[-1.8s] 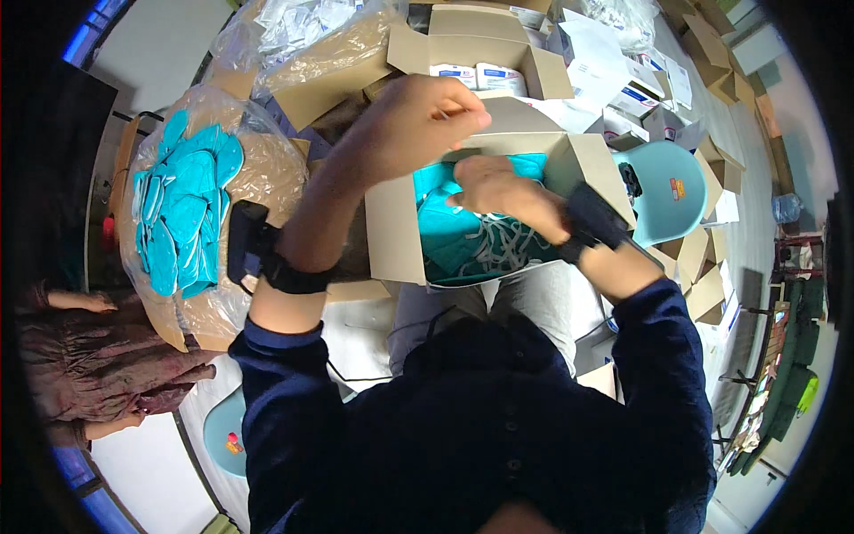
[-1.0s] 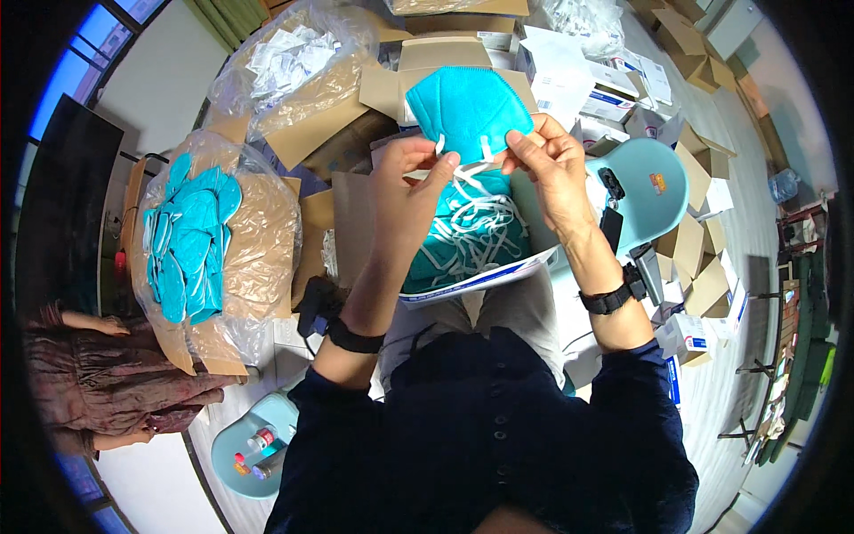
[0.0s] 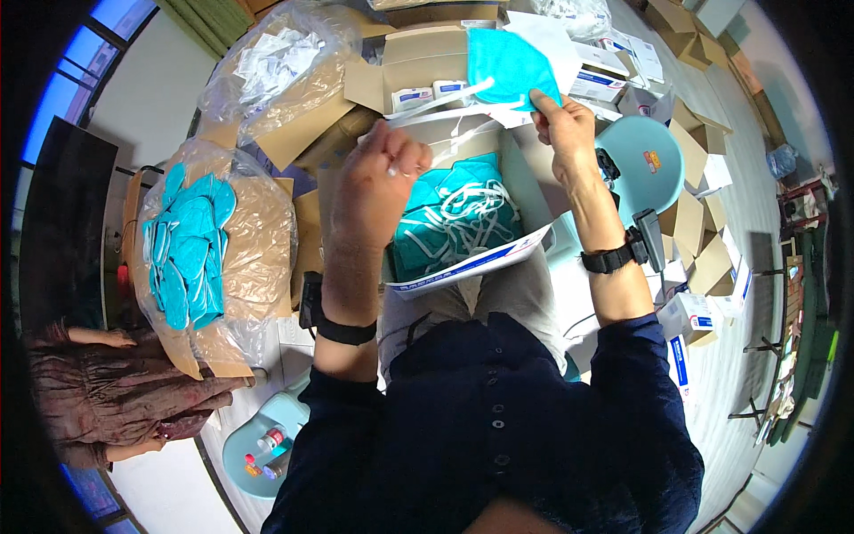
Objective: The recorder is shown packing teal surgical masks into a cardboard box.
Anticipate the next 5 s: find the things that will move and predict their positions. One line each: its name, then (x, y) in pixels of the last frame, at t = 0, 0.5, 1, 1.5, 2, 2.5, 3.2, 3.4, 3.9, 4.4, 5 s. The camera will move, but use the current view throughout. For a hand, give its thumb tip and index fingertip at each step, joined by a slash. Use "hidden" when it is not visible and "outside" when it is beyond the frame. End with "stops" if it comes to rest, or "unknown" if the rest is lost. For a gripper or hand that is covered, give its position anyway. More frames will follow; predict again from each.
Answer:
teal folded face mask: (511, 68) (474, 206) (500, 189) (477, 204) (493, 196) (462, 150) (445, 139) (438, 142) (440, 157) (456, 171) (414, 129)
left hand: (379, 127)/(396, 152) (460, 149)/(476, 171) (465, 165)/(465, 194) (438, 196)/(451, 197) (470, 174)/(477, 202) (474, 169)/(470, 179) (443, 165)/(428, 166) (433, 164)/(412, 160) (423, 158)/(413, 141) (438, 195)/(426, 201) (414, 161)/(408, 189)
right hand: (530, 93)/(531, 110) (478, 179)/(450, 145) (482, 130)/(509, 136) (500, 107)/(504, 122) (510, 108)/(512, 151) (484, 179)/(493, 164) (470, 188)/(476, 184) (499, 157)/(501, 158) (472, 168)/(451, 161) (444, 196)/(447, 205) (437, 175)/(446, 161)

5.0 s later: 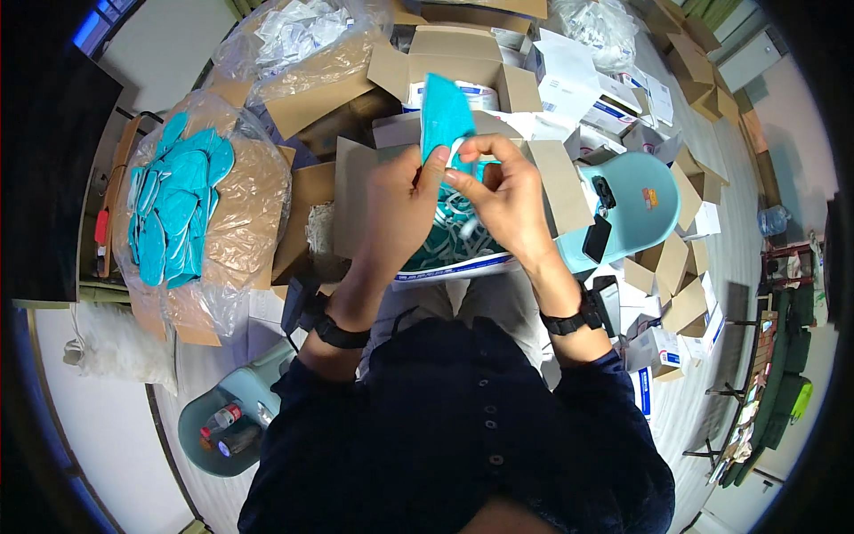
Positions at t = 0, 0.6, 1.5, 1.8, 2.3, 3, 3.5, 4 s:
teal folded face mask: hidden hidden hidden hidden (436, 206) (503, 129) (528, 121) (521, 152)
left hand: (438, 151)/(425, 179) (407, 128)/(394, 151) (210, 120)/(217, 117) (414, 161)/(419, 151) (426, 201)/(424, 184) (456, 139)/(452, 127) (505, 171)/(506, 180) (453, 128)/(467, 140)
right hand: (459, 170)/(469, 158) (474, 169)/(485, 166) (495, 209)/(506, 207) (447, 199)/(444, 194) (452, 185)/(449, 168) (537, 123)/(538, 118) (558, 108)/(555, 113) (541, 144)/(545, 124)

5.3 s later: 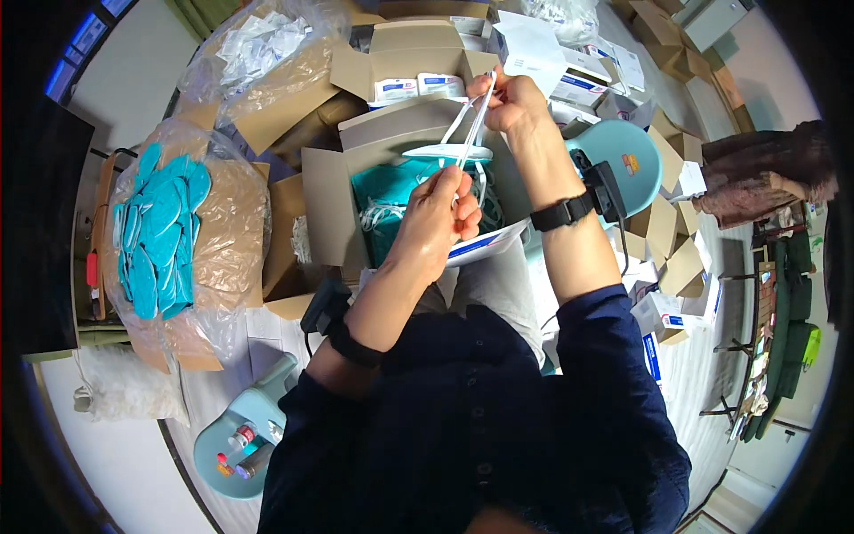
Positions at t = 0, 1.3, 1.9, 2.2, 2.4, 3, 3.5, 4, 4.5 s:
teal folded face mask: (447, 154) (462, 159) (473, 139) (440, 108) (420, 120) (464, 127) (447, 118) (406, 97) (409, 126)
left hand: (460, 166)/(465, 193) (454, 164)/(448, 173) (446, 158)/(434, 171) (430, 138)/(424, 142) (416, 138)/(415, 135) (426, 143)/(453, 156) (445, 159)/(435, 172) (421, 128)/(421, 133) (416, 162)/(417, 157)
right hand: (502, 68)/(501, 70) (494, 104)/(497, 116) (502, 114)/(508, 121) (451, 163)/(464, 156) (480, 133)/(486, 135) (482, 115)/(492, 106) (454, 142)/(463, 132) (448, 134)/(463, 129) (484, 91)/(485, 97)

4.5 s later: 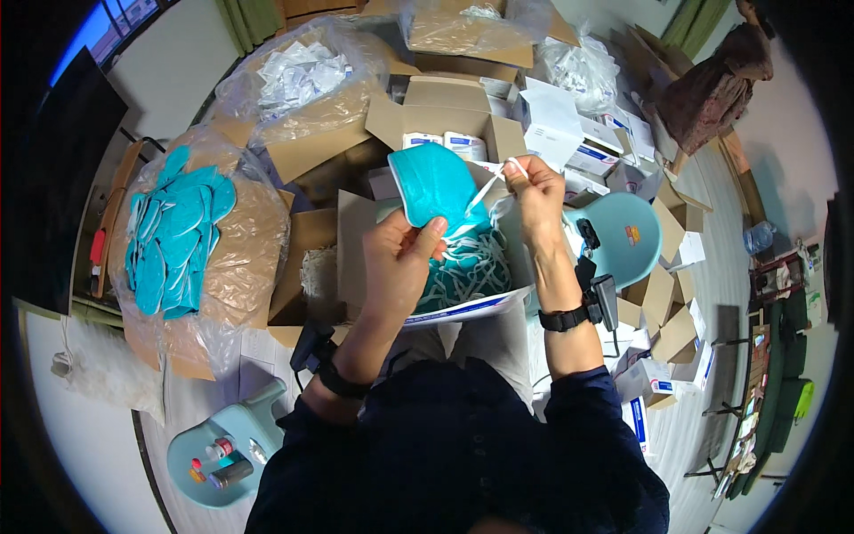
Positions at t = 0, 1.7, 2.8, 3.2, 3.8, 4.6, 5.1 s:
teal folded face mask: hidden (422, 193) (527, 151) (494, 220) (485, 241) (500, 213) (505, 227)
left hand: (442, 224)/(443, 220) (408, 170)/(402, 167) (459, 196)/(476, 216) (449, 169)/(465, 197) (478, 217)/(484, 235) (475, 246)/(473, 276) (484, 250)/(501, 245)
right hand: (507, 163)/(507, 169) (441, 198)/(448, 194) (547, 136)/(542, 139) (518, 199)/(512, 159) (495, 223)/(493, 230) (532, 146)/(535, 146) (545, 126)/(546, 142)

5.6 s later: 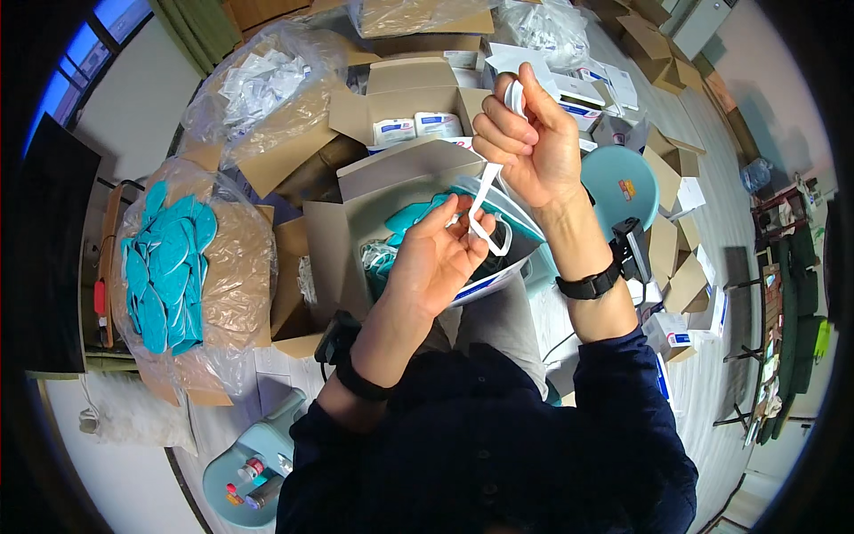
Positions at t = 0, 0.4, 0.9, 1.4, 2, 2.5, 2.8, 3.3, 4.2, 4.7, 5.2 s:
teal folded face mask: (502, 211) (515, 207) (532, 178) (555, 146) (494, 181) (441, 176) (421, 190) (387, 164) (437, 167) (403, 163) (410, 172)
left hand: (452, 199)/(471, 199) (452, 212)/(450, 196) (456, 203)/(459, 200) (441, 207)/(443, 204) (431, 209)/(426, 208) (400, 209)/(410, 201) (406, 211)/(401, 204) (394, 189)/(390, 184) (438, 205)/(428, 218) (396, 193)/(403, 204) (419, 208)/(411, 207)
right hand: (524, 68)/(517, 107) (499, 80)/(496, 119) (437, 72)/(460, 109) (531, 17)/(540, 50) (446, 43)/(465, 87) (413, 253)/(427, 250) (474, 33)/outside (414, 181)/(421, 171) (449, 192)/(452, 198) (459, 175)/(462, 174) (444, 203)/(452, 199)

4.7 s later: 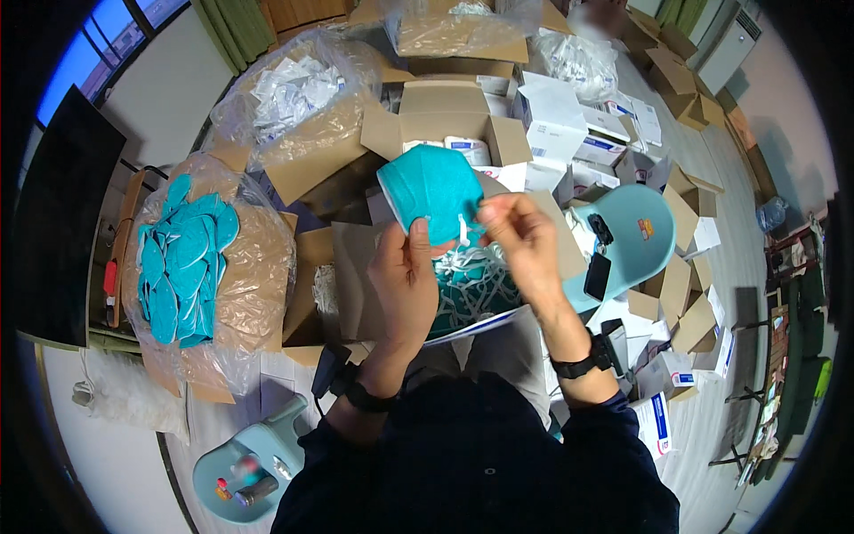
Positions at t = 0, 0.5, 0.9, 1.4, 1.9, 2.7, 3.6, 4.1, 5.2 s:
teal folded face mask: (431, 194) (437, 202) (475, 220) (477, 226) (442, 225) (366, 185) (392, 275) (194, 221) hidden
teal folded face mask: hidden hidden hidden hidden hidden hidden (448, 228) (480, 218) (515, 206)
left hand: (423, 223)/(428, 234) (444, 239)/(436, 237) (442, 227)/(437, 205) (462, 240)/(454, 242) (427, 245)/(420, 247) (347, 202)/(348, 195) (367, 237)/(381, 239) (172, 249)/(173, 251) (470, 225)/(465, 221)
right hand: (484, 210)/(487, 208) (467, 235)/(475, 232) (499, 219)/(507, 172) (508, 200)/(511, 198) (516, 200)/(518, 200) (479, 255)/(483, 249) (480, 217)/(474, 201) (499, 204)/(508, 200) (506, 150)/(500, 149)

